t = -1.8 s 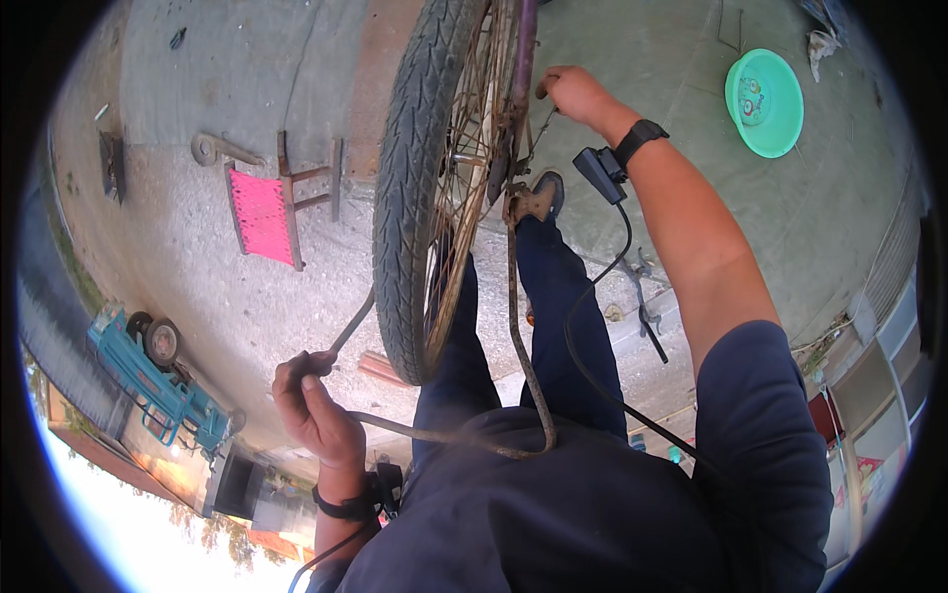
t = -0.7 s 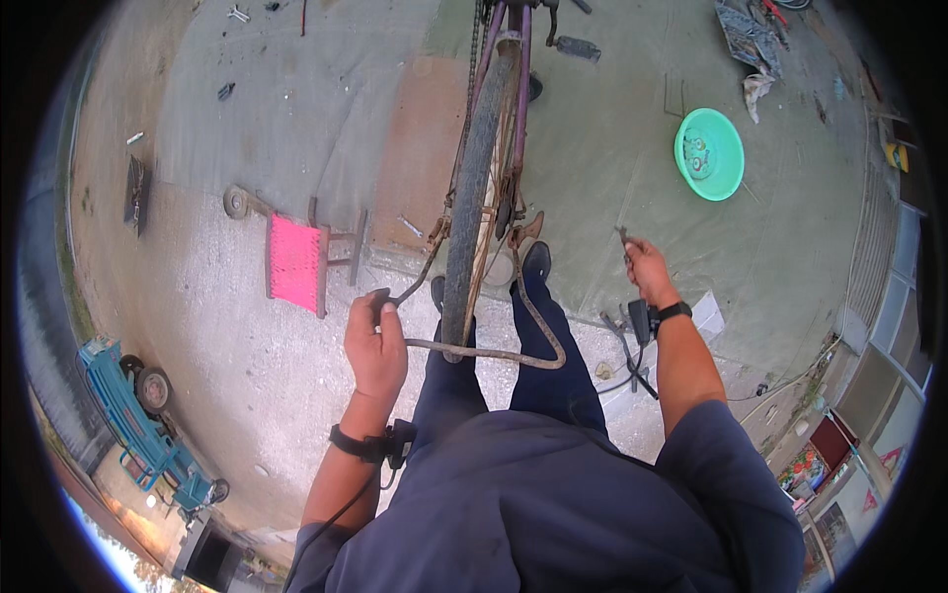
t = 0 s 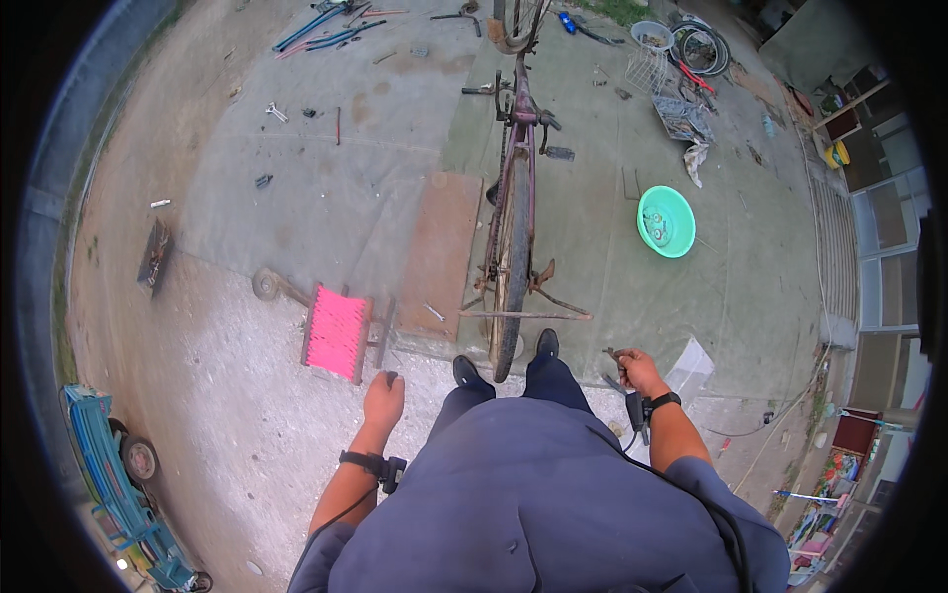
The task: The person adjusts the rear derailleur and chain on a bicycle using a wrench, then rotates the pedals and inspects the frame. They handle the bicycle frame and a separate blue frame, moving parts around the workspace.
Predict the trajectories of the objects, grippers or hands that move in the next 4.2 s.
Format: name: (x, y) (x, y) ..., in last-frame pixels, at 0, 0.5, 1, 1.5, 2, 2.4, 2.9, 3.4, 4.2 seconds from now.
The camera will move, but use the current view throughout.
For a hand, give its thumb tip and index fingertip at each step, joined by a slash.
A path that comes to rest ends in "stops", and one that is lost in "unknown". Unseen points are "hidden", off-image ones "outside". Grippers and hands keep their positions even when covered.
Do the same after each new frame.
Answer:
silver open-ended wrench: (616, 360) (613, 330) (652, 328) (660, 321) (686, 291) (720, 291) (723, 283) (702, 193) (676, 143)
left hand: (399, 378)/(394, 376) (423, 399)/(414, 396) (466, 416)/(455, 413) (447, 405)/(438, 399) (493, 398)/(482, 395) (566, 352)/(551, 353) (591, 292)/(577, 297) (567, 244)/(554, 250) (594, 232)/(584, 242)
right hand: (620, 358)/(614, 355) (623, 330)/(616, 326) (657, 330)/(651, 324) (663, 341)/(662, 325) (680, 310)/(679, 305) (717, 307)/(715, 305) (720, 293)/(713, 295) (703, 207)/(699, 211) (683, 145)/(679, 159)

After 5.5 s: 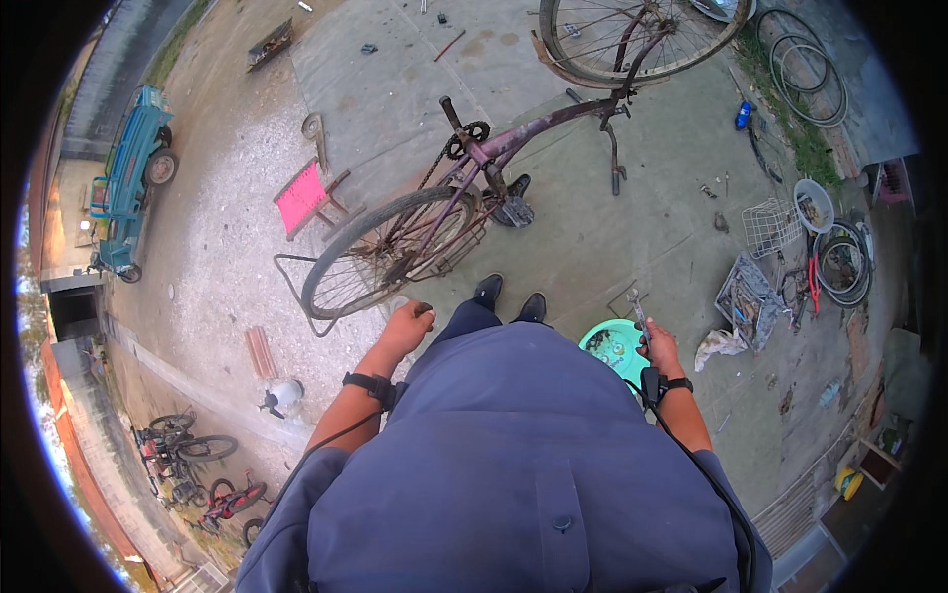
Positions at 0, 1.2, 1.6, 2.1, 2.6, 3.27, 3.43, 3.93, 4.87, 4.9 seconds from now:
silver open-ended wrench: (640, 313) (630, 309) (629, 309) (627, 309) (619, 318) (605, 321) (583, 319) (379, 318) (281, 357) (278, 355)
left hand: (431, 313)/(429, 313) (425, 321)/(423, 321) (424, 324)/(421, 323) (422, 326)/(420, 326) (421, 332)/(419, 331) (400, 349)/(402, 348) (380, 365)/(382, 363) (336, 388)/(343, 385) (261, 370)/(269, 370) (259, 366)/(266, 366)
right hand: (648, 318)/(637, 326) (634, 320)/(634, 318) (637, 316)/(633, 319) (634, 319)/(631, 318) (628, 323)/(625, 319) (610, 330)/(605, 327) (580, 328)/(577, 327) (379, 339)/(380, 335) (272, 349)/(271, 339) (270, 341)/(269, 329)

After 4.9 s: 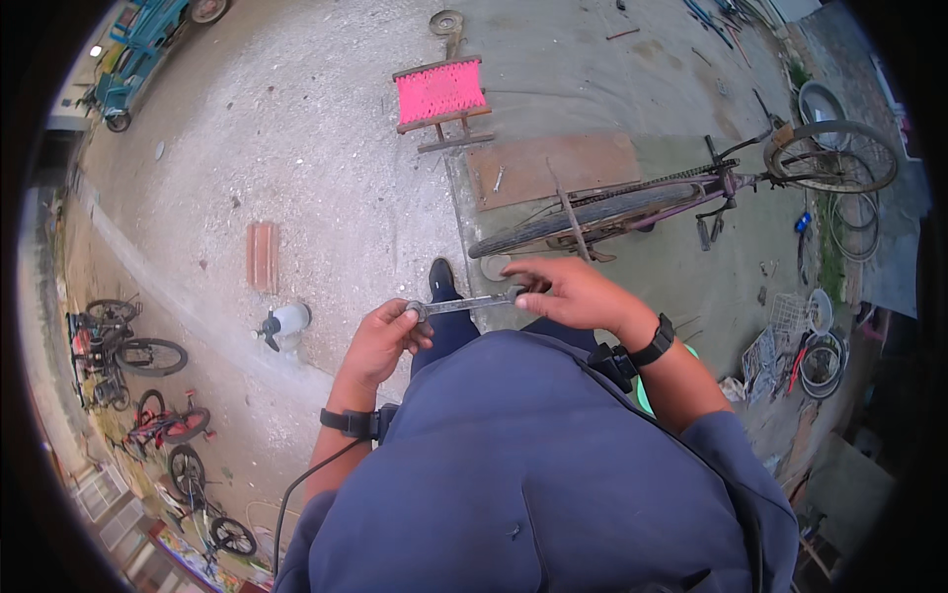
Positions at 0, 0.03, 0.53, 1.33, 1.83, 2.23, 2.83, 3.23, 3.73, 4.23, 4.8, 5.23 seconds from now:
purple bicycle: (711, 184) (711, 184) (711, 184) (711, 184) (711, 184) (711, 184) (711, 184) (711, 184) (711, 184) (697, 182) (706, 179) (682, 169)
silver open-ended wrench: (465, 304) (451, 296) (331, 265) (346, 168) (359, 114) hidden hidden hidden hidden hidden hidden hidden
left hand: (412, 315)/(421, 317) (399, 305)/(408, 308) (319, 271)/(321, 274) (269, 181)/(271, 185) (333, 92)/(333, 98) (437, 33)/(433, 40) (616, 9)/(609, 12) (688, 43)/(678, 45) (745, 137)/(731, 133) (743, 182)/(730, 177) stops
right hand: (528, 299)/(516, 279) (520, 284)/(510, 260) (518, 241)/(526, 224) (516, 185)/(527, 185) (543, 171)/(555, 180) (537, 178)/(542, 185) (571, 187)/(563, 203) (635, 202)/(623, 211) (690, 223)/(679, 229) (666, 221)/(647, 229) (687, 207)/(678, 218) (644, 166)/(640, 158)

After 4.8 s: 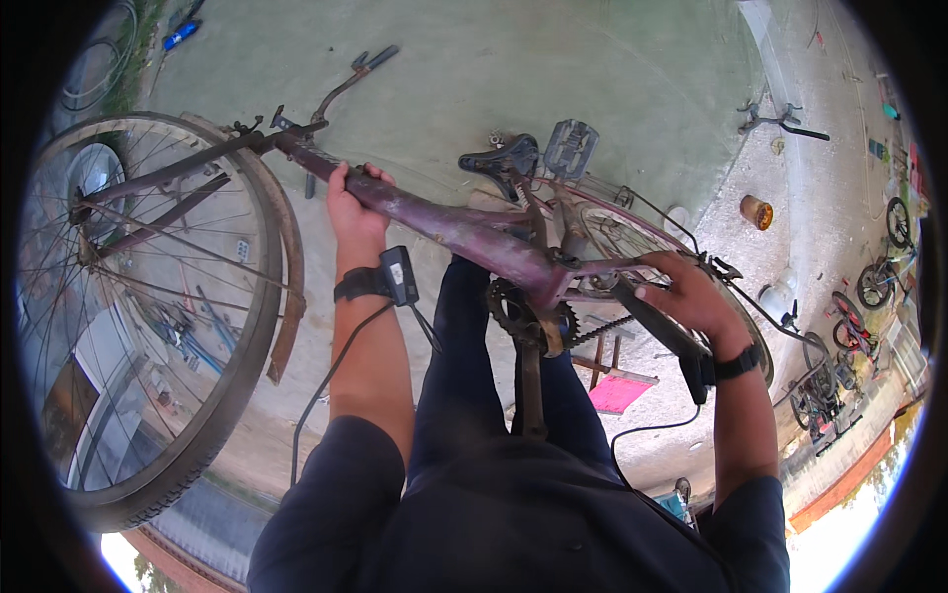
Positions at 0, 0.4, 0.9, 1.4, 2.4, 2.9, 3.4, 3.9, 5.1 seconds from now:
purple bicycle: (504, 255) (497, 256) (501, 245) (518, 228) (552, 97) (539, 52) (584, 43) (579, 66) (585, 90)
left hand: (343, 163)/(356, 167) (352, 166)/(358, 173) (349, 172)/(358, 179) (342, 164)/(352, 171) (341, 239)/(323, 242) (322, 304)/(292, 291) (311, 293)/(279, 283) (291, 266)/(281, 270) (267, 275)/(253, 267)
right hand: (644, 293)/(642, 262) (623, 343)/(606, 341) (661, 278)/(645, 263) (667, 261)/(651, 242) (718, 188)/(682, 156) (741, 163)/(713, 130) (734, 125)/(719, 106) (732, 116)/(721, 101) (723, 85)/(713, 68)

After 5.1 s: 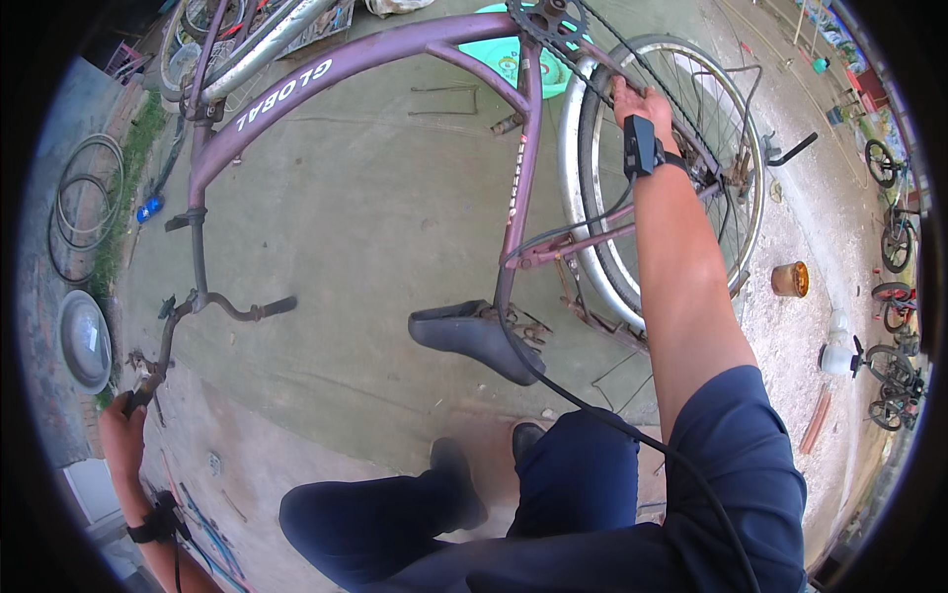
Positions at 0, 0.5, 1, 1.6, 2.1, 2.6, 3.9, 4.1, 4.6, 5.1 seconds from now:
purple bicycle: (459, 59) (474, 63) (463, 66) (343, 58) outside hidden hidden hidden hidden hidden
left hand: (138, 413)/(129, 399) (114, 354)/(106, 343) (119, 369)/(115, 357) (87, 451)/(87, 444) unknown
right hand: (647, 86)/(627, 76) (506, 294)/(523, 257) (504, 352)/(520, 306) (535, 410)/(543, 351) (697, 357)/(650, 285) unknown

